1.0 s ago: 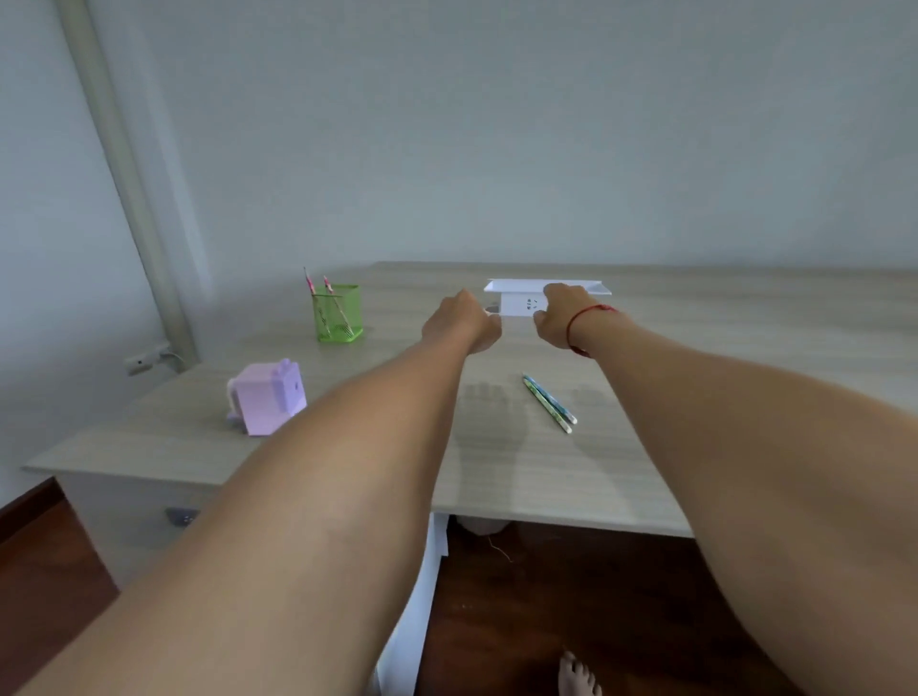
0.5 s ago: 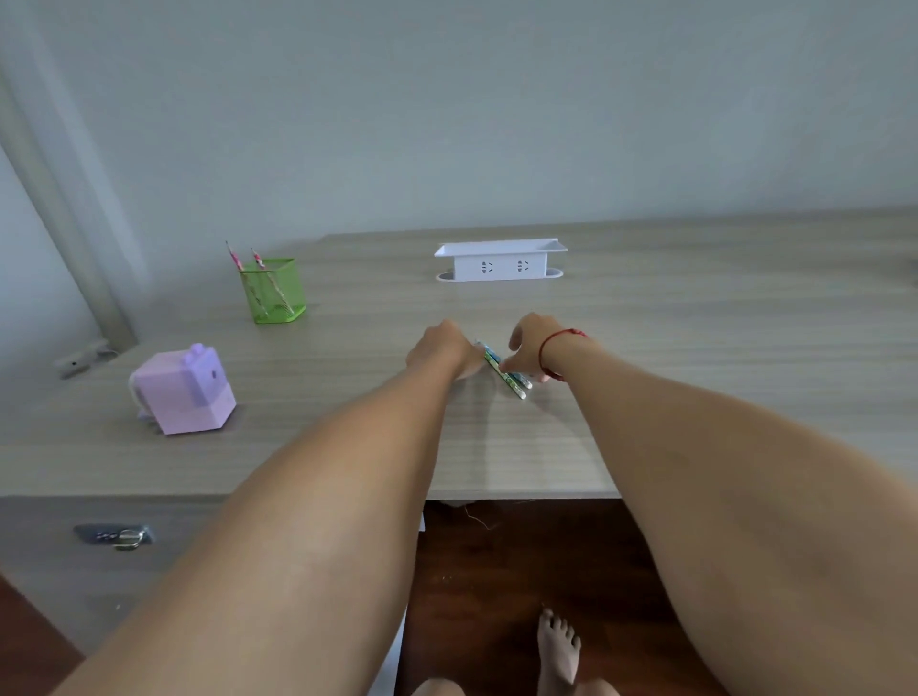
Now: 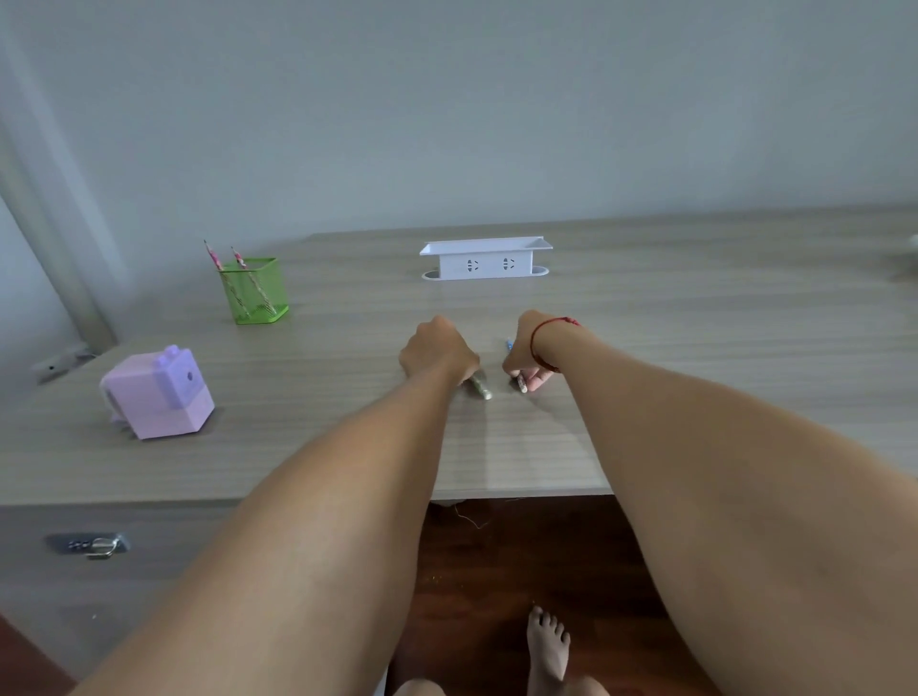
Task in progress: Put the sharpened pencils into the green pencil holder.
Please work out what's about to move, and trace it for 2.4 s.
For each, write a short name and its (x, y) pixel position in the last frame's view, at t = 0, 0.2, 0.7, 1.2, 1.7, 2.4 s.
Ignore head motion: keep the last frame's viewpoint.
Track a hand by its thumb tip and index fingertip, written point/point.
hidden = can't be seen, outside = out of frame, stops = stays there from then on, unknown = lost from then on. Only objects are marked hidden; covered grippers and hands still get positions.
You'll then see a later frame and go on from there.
green pencil: (473, 379) (458, 343) (287, 240) (189, 199) (220, 244) (228, 282)
blue pencil: (516, 369) (525, 376) (351, 235) (253, 213) (244, 221) (250, 272)
left hand: (465, 359)/(446, 343) (439, 349)/(433, 333) (280, 228)/(274, 217) (187, 190)/(188, 192) (220, 233)/(217, 242) (228, 264)/(212, 261)
right hand: (523, 371)/(517, 380) (523, 380)/(520, 381) (352, 236)/(356, 235) (253, 206)/(259, 201) (243, 222)/(252, 207) (248, 244)/(251, 238)

